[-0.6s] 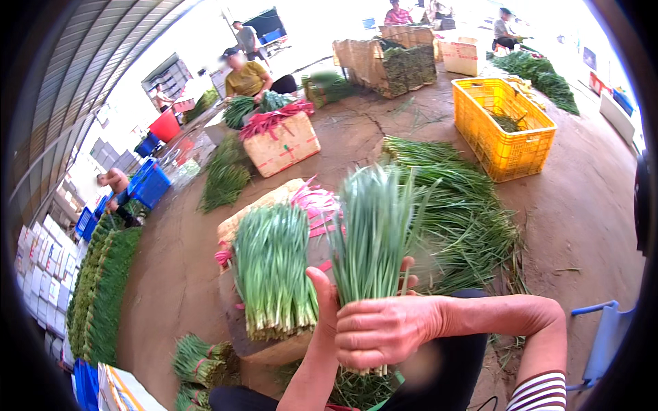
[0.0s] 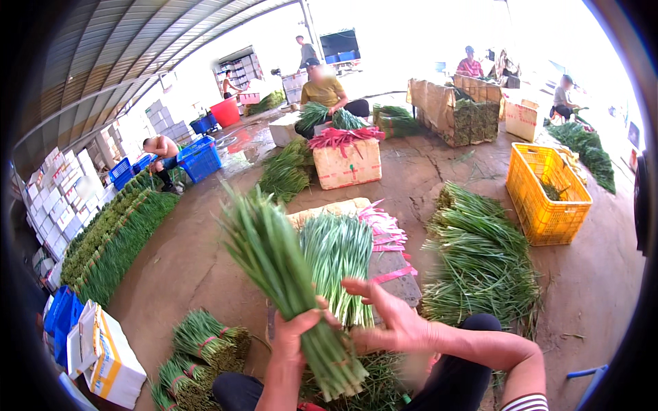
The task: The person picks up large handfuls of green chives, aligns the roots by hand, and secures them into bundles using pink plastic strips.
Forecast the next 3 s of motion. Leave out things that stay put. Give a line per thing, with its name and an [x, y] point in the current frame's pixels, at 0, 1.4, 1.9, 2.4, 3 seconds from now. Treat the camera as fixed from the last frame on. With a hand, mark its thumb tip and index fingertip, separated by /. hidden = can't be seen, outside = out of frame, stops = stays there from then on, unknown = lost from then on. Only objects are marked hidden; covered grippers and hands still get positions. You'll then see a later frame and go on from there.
handful of green chives: [291, 291] [381, 214] [298, 324] [258, 376] [263, 378]
left hand: [318, 312]/[315, 287] [400, 242]/[384, 223] [241, 307]/[243, 302] [206, 375]/[214, 368] [216, 375]/[227, 371]
right hand: [355, 337]/[349, 281] [380, 214]/[378, 200] [409, 321]/[404, 310] [341, 369]/[337, 375] [327, 378]/[316, 380]

